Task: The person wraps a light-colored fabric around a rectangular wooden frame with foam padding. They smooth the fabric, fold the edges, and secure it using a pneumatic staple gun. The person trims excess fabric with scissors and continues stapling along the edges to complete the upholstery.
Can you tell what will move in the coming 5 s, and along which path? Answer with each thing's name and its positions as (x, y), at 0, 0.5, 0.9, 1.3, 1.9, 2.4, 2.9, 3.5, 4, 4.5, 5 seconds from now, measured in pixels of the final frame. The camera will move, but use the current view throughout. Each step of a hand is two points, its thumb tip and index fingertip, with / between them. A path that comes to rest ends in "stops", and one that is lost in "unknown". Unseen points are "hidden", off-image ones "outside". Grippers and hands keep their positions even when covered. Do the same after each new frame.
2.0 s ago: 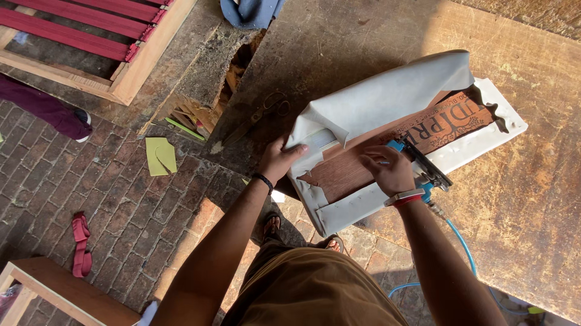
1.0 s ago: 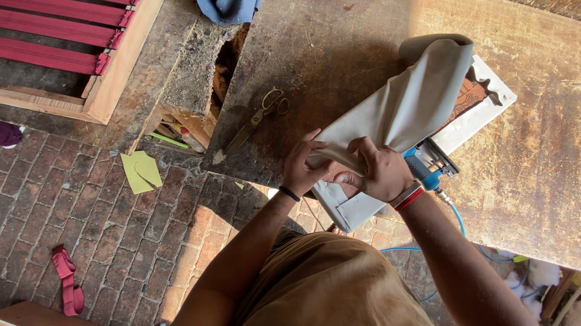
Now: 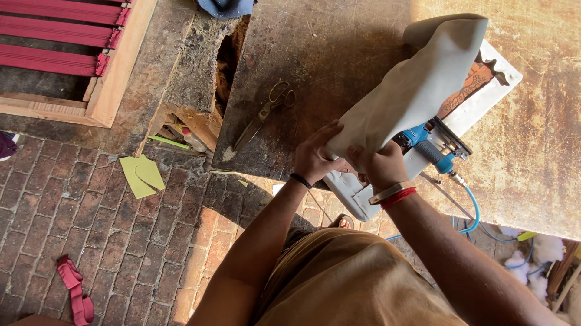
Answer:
wooden frame covered in light grey fabric: (413, 116) (419, 120) (422, 124) (425, 122) (418, 123) (421, 124) (423, 122) (415, 125) (415, 121) (410, 110) (403, 108)
left hand: (346, 157)/(340, 126) (350, 167)/(351, 142) (351, 158)/(353, 152) (348, 165)/(347, 144) (324, 179)/(320, 141) (338, 179)/(339, 145) (338, 173)/(345, 168) (350, 174)/(341, 139) (346, 189)/(327, 151) (316, 171)/(320, 165) (331, 172)/(307, 140)
right hand: (352, 146)/(353, 150) (371, 163)/(373, 171) (363, 159)/(361, 169) (356, 171)/(353, 188) (351, 180)/(348, 189) (352, 182)/(350, 195) (361, 186)/(358, 201) (342, 190)/(335, 193) (337, 190)/(334, 194) (332, 179)/(327, 188) (319, 176)/(316, 183)

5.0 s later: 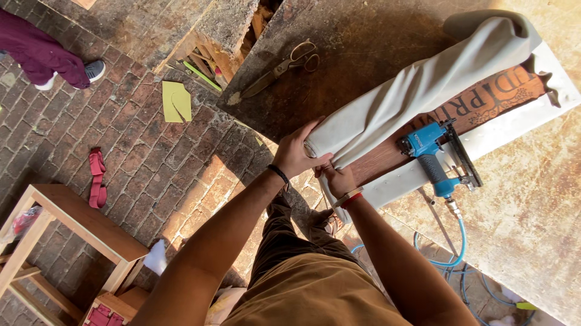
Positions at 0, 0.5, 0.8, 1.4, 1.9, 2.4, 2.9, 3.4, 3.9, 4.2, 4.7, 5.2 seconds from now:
wooden frame covered in light grey fabric: (436, 118) (436, 123) (439, 120) (440, 126) (424, 138) (434, 144) (448, 149) (473, 139) (457, 129) (445, 135) (451, 125) (447, 132)
blue pneumatic staple gun: (438, 156) (444, 155) (388, 202) (385, 204) (509, 146) (533, 113) (533, 113) (504, 181) (491, 137) stops
left hand: (331, 158)/(320, 117) (327, 153)/(318, 115) (328, 158)/(318, 121) (325, 167)/(318, 127) (313, 150)/(311, 122) (446, 136)/(464, 86) (428, 157)/(430, 107) (448, 141)/(485, 81) (443, 122)/(471, 71) (460, 120)/(486, 85) (475, 125)/(501, 81) (486, 73)/(489, 64)
right hand: (322, 159)/(317, 165) (412, 164)/(444, 142) (358, 205)/(366, 190) (353, 204)/(360, 196) (443, 162)/(467, 136) (546, 61)/(521, 69) outside (478, 199)/(488, 216) (513, 102)/(500, 120) (547, 55)/(531, 62) (527, 40)/(525, 36) (549, 55)/(552, 45)

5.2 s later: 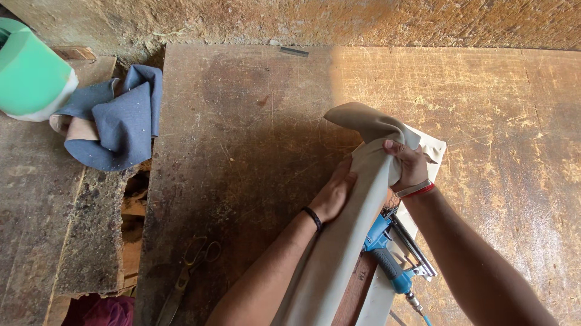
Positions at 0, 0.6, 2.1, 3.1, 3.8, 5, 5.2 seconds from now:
wooden frame covered in light grey fabric: (359, 235) (366, 239) (335, 240) (339, 244) (350, 238) (359, 248) (361, 251)
blue pneumatic staple gun: (393, 251) (393, 251) (403, 249) (411, 246) (416, 248) stops
left hand: (354, 171)/(352, 151) (370, 189)/(378, 152) (352, 164)/(350, 150) (377, 150)/(365, 150) (277, 269)/(290, 255) (331, 199)/(335, 183) (369, 175)/(363, 145)
right hand: (388, 144)/(385, 127) (398, 181)/(388, 169) (359, 257)/(389, 222) (382, 228)/(370, 227) (343, 217)/(318, 218) (358, 210)/(349, 206) (360, 207)/(350, 203)

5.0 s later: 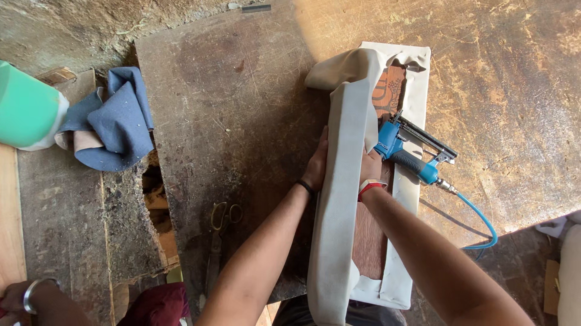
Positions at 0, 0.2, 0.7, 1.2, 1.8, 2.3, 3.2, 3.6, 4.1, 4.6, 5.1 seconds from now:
wooden frame covered in light grey fabric: (368, 177) (369, 177) (358, 172) (357, 167) (355, 166) (358, 168) (373, 174) (373, 172) (365, 169) (360, 169) (358, 167)
blue pneumatic staple gun: (410, 151) (410, 151) (410, 151) (424, 137) (406, 163) (393, 134) (412, 146) (412, 146) (412, 146) (399, 137) (405, 203)
left hand: (326, 136)/(329, 122) (355, 99)/(343, 72) (338, 148)/(315, 103) (323, 150)/(300, 107) (317, 159)/(299, 107) (325, 212)/(288, 167) (312, 227)/(316, 202) (385, 129)/(375, 93) (343, 188)/(316, 148) (322, 189)/(299, 143) (316, 191)/(299, 142)
right hand: (358, 142)/(349, 142) (358, 138)/(349, 139) (345, 151)/(353, 144) (390, 140)/(391, 134) (365, 158)/(361, 160) (364, 144)/(364, 122) (356, 175)/(346, 174) (352, 178)/(345, 181) (339, 164)/(331, 165) (369, 145)/(389, 119) (362, 183)/(360, 185)

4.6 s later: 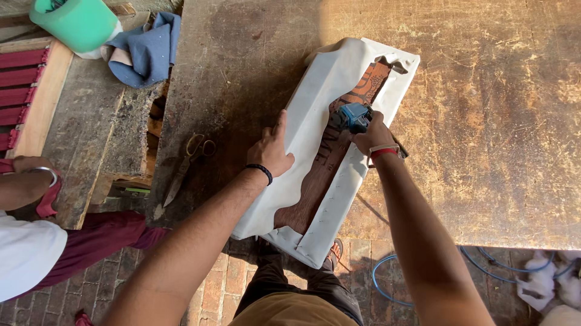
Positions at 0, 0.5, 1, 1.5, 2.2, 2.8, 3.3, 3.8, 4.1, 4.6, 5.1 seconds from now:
wooden frame covered in light grey fabric: (327, 149) (326, 146) (325, 146) (332, 144) (341, 156) (333, 149) (327, 143) (332, 138) (327, 142) (324, 141) (323, 144)
blue pneumatic staple gun: (363, 125) (332, 165) (338, 169) (358, 158) (358, 158) (358, 158) (362, 147) (314, 198) (309, 214) (296, 240) (284, 250)
left hand: (289, 157)/(279, 109) (284, 157)/(280, 109) (278, 184)/(271, 127) (266, 203)/(260, 167) (270, 189)/(279, 166) (287, 199)/(283, 151) (271, 186)/(272, 142) (270, 187)/(269, 141) (269, 184)/(269, 139) (259, 178)/(266, 158) (254, 177)/(264, 159)
right hand: (348, 137)/(374, 120) (320, 157)/(319, 160) (325, 164)/(328, 164) (301, 170)/(299, 177) (323, 185)/(311, 186) (308, 171)/(299, 172) (350, 156)/(371, 136) (307, 187)/(308, 188) (300, 203)/(303, 205) (292, 228)/(293, 229) (287, 245)/(289, 239)

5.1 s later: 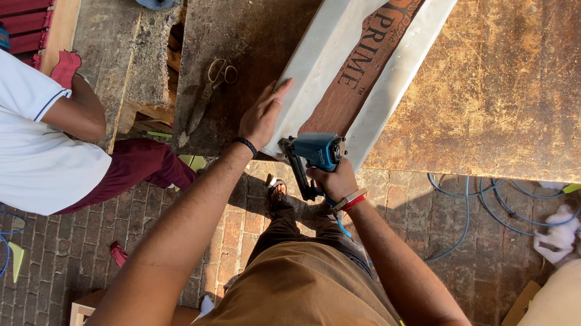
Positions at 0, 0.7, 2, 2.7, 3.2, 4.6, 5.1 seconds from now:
wooden frame covered in light grey fabric: (354, 68) (363, 66) (367, 59) (366, 54) (356, 55) (362, 55) (365, 61)
blue pneumatic staple gun: (313, 161) (345, 129) hidden hidden hidden (481, 117) (481, 117)
large brass-handled scissors: (207, 92) (207, 92) (207, 92) (207, 92) (215, 91) (393, 237) (393, 210)
left hand: (279, 98)/(290, 80) (275, 96)/(287, 78) (315, 89)/(302, 77) (285, 157)/(286, 152) (223, 112)/(214, 95) (379, 177)/(381, 176) (386, 174)/(384, 177)
right hand: (311, 171)/(313, 167) (339, 135)/(342, 141) (403, 86)/(439, 66) (415, 94)/(446, 64) (404, 110)/(419, 96) (382, 258)/(403, 263) (387, 234)/(404, 242)

